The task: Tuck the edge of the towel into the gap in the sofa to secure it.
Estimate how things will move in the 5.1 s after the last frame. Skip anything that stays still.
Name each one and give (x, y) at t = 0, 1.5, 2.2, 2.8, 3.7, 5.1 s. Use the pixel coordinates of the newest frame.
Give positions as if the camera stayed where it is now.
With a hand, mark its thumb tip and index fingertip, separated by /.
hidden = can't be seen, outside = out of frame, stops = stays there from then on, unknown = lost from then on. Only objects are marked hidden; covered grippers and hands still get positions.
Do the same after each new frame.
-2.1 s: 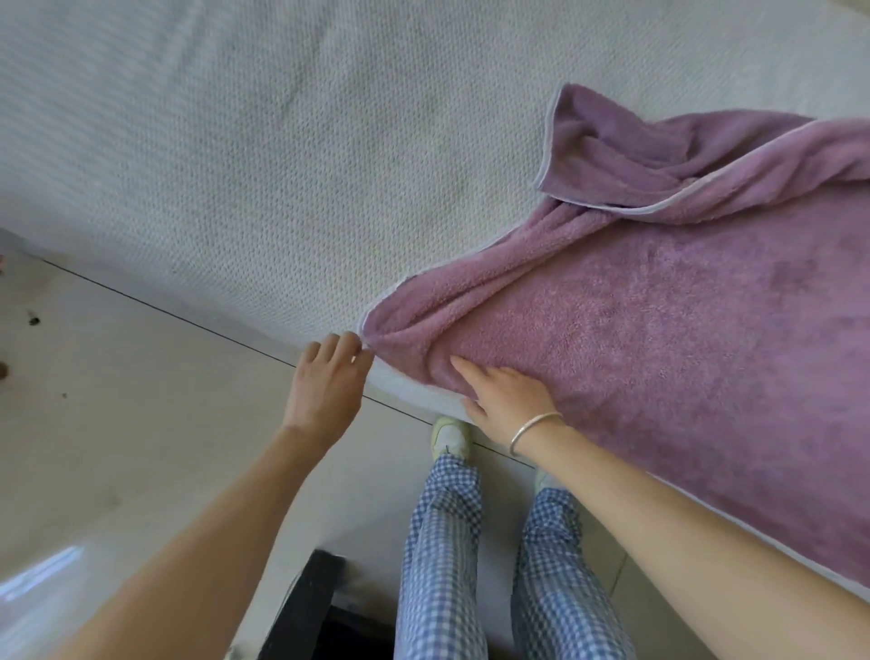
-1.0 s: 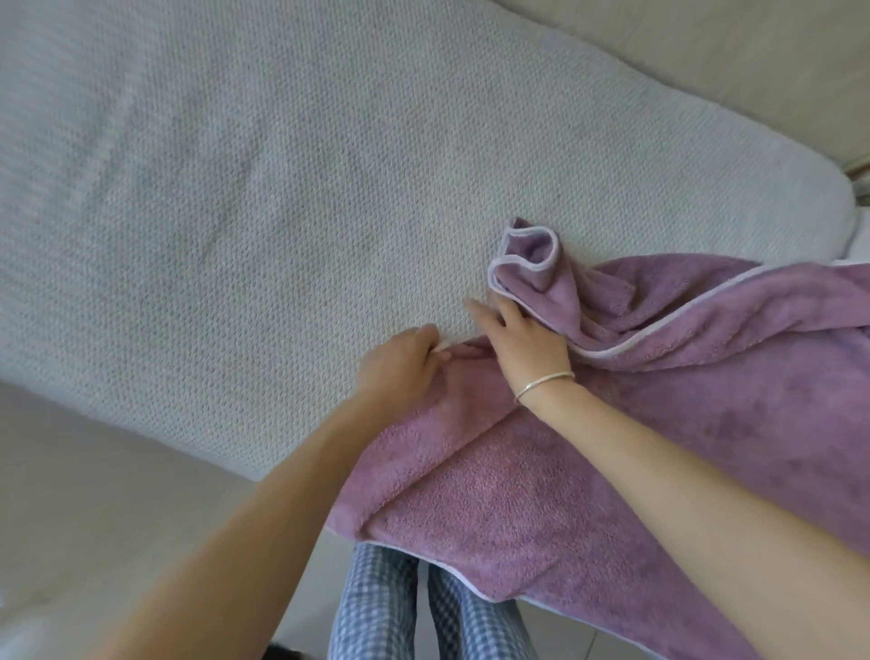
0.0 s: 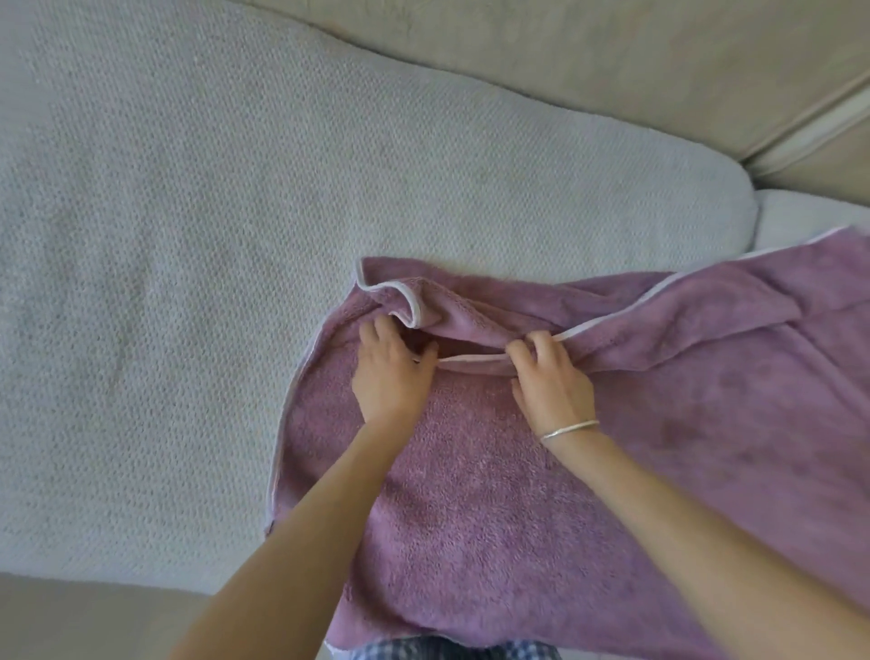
pink towel with white trim: (652, 449) (540, 290) (575, 348) (529, 406) (582, 460) (737, 380)
left hand: (431, 341)/(392, 327) (437, 107)/(433, 67) (369, 354)/(367, 339) (288, 474)/(257, 504) (258, 526)/(249, 523) (783, 233)/(755, 230)
right hand: (519, 375)/(513, 354) (444, 126)/(447, 70) (436, 338)/(443, 335) (347, 484)/(350, 472) (338, 547)/(352, 544) (843, 250)/(829, 211)

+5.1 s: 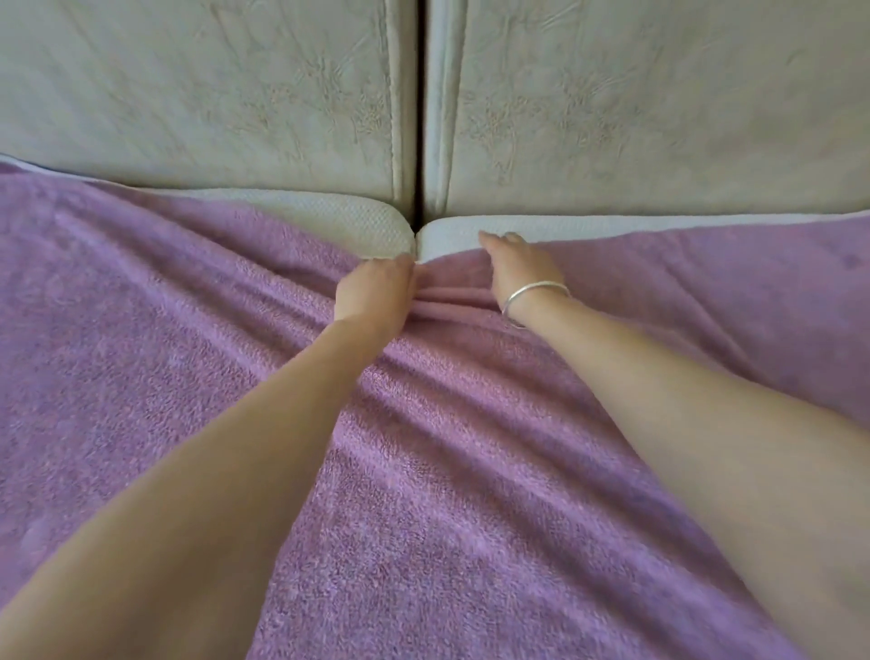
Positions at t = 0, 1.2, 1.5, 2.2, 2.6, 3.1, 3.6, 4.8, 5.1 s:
pink towel with white trim: (435, 449) (466, 380) (506, 370) (543, 355) (532, 348) (586, 378) (670, 356) (729, 360) (727, 355)
left hand: (410, 264)/(401, 267) (496, 264)/(479, 227) (536, 255)/(510, 228) (527, 270)/(507, 237) (525, 268)/(504, 239) (538, 252)/(510, 225) (672, 253)/(646, 223) (772, 248)/(742, 215) (768, 250)/(739, 220)
right hand: (503, 268)/(481, 229) (492, 230)/(478, 209) (544, 255)/(533, 219) (654, 241)/(637, 236) (660, 209)/(654, 205) (662, 203)/(646, 197) (761, 226)/(731, 222) outside outside

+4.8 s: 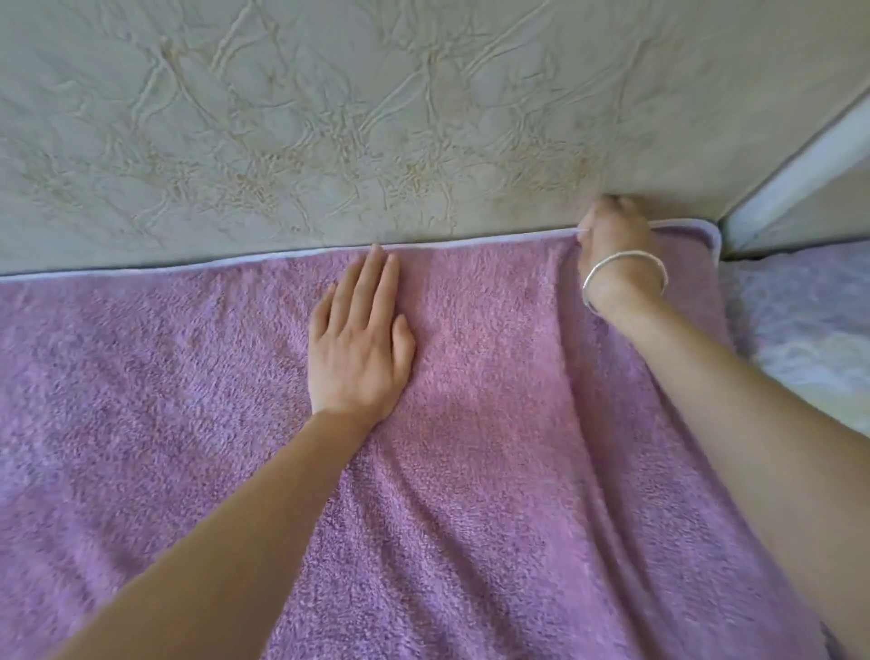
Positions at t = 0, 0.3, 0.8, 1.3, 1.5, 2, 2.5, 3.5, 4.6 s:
pink towel with white trim: (367, 469) (357, 466) (390, 479) (419, 441) (419, 436) (419, 432) (481, 416) (530, 420) (508, 421)
left hand: (401, 314)/(387, 260) (400, 316)/(390, 266) (539, 299)/(527, 249) (540, 306)/(526, 259) (540, 304)/(524, 256) (612, 290)/(587, 247) (659, 291)/(640, 248) (671, 287)/(641, 242) (667, 291)/(643, 246)
right hand: (599, 230)/(591, 218) (581, 229)/(587, 226) (651, 242)/(646, 225) (724, 244)/(724, 244) (723, 239)/(707, 244) (677, 245)/(694, 248) (722, 289)/(710, 278) (781, 295)/(781, 286) (708, 303)/(701, 266)

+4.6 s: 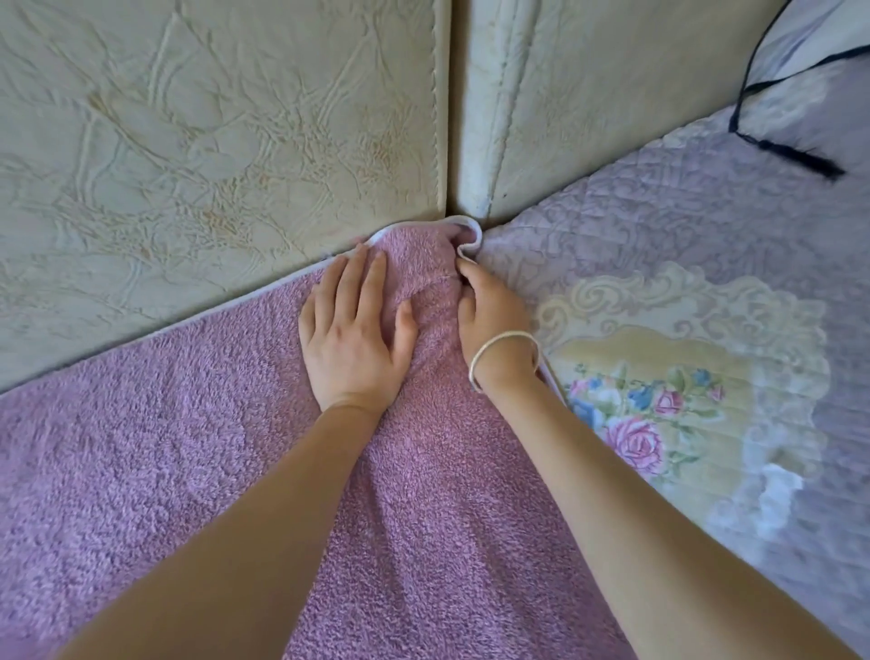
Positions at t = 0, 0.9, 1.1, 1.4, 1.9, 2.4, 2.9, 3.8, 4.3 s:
pink towel with white trim: (272, 497) (256, 505) (255, 506) (278, 504) (264, 600) outside outside outside outside
left hand: (401, 299)/(375, 254) (402, 300)/(377, 253) (407, 298)/(379, 255) (408, 297)/(376, 253) (508, 424)/(496, 363) (550, 529)/(546, 457) (617, 610)/(616, 533) outside outside
right hand: (467, 286)/(457, 247) (451, 283)/(453, 276) (466, 284)/(454, 297) (482, 316)/(472, 315) (529, 386)/(514, 374) (560, 497)/(554, 454) (642, 608)/(630, 588) outside outside

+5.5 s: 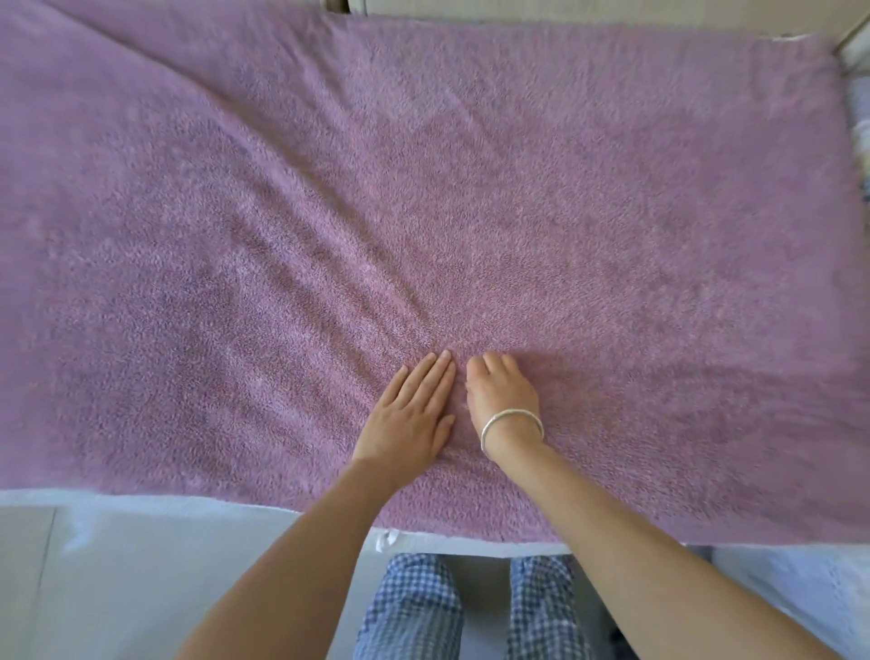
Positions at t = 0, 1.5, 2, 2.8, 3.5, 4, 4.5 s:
pink towel with white trim: (421, 272) (385, 278) (385, 279) (371, 264) (357, 265) (335, 257) (327, 246)
left hand: (452, 410)/(451, 360) (167, 267)/(169, 258) (96, 329)/(83, 308) outside outside outside outside
right hand: (470, 373)/(470, 365) (218, 274)/(226, 266) (126, 299)/(151, 293) (28, 454)/(31, 422) outside outside outside

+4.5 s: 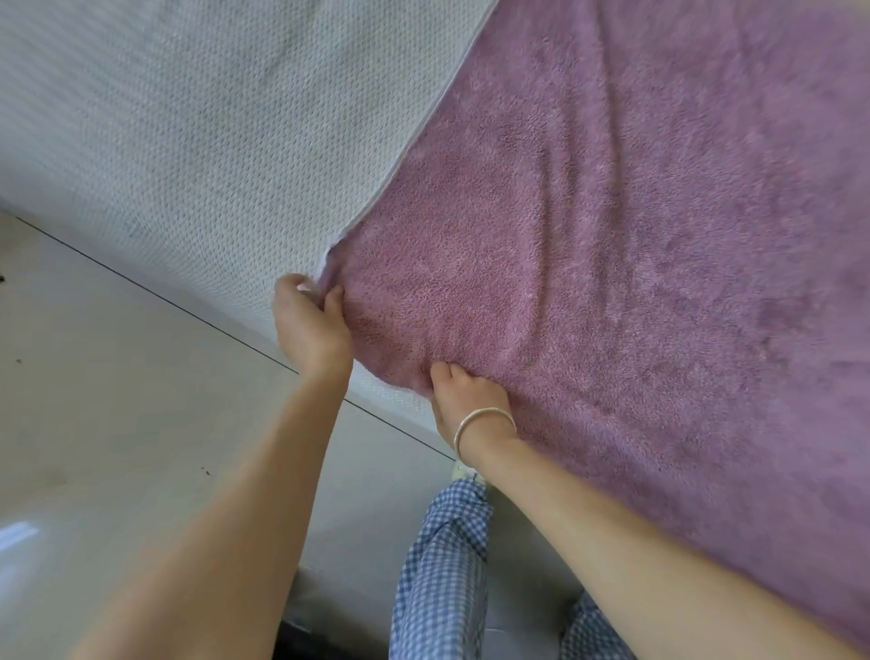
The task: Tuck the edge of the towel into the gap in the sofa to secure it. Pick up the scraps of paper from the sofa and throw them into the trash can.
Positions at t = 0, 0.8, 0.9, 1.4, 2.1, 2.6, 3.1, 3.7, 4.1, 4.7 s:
pink towel with white trim: (680, 279) (689, 303) (680, 306) (701, 329) stops
left hand: (330, 285)/(303, 279) (363, 305)/(356, 275) (364, 310)/(357, 274) (468, 289)/(449, 244) (863, 253)/(771, 184) unknown
right hand: (439, 388)/(437, 370) (507, 420)/(509, 420) (509, 418)/(510, 421) (548, 383)/(571, 321) (822, 333)/outside unknown

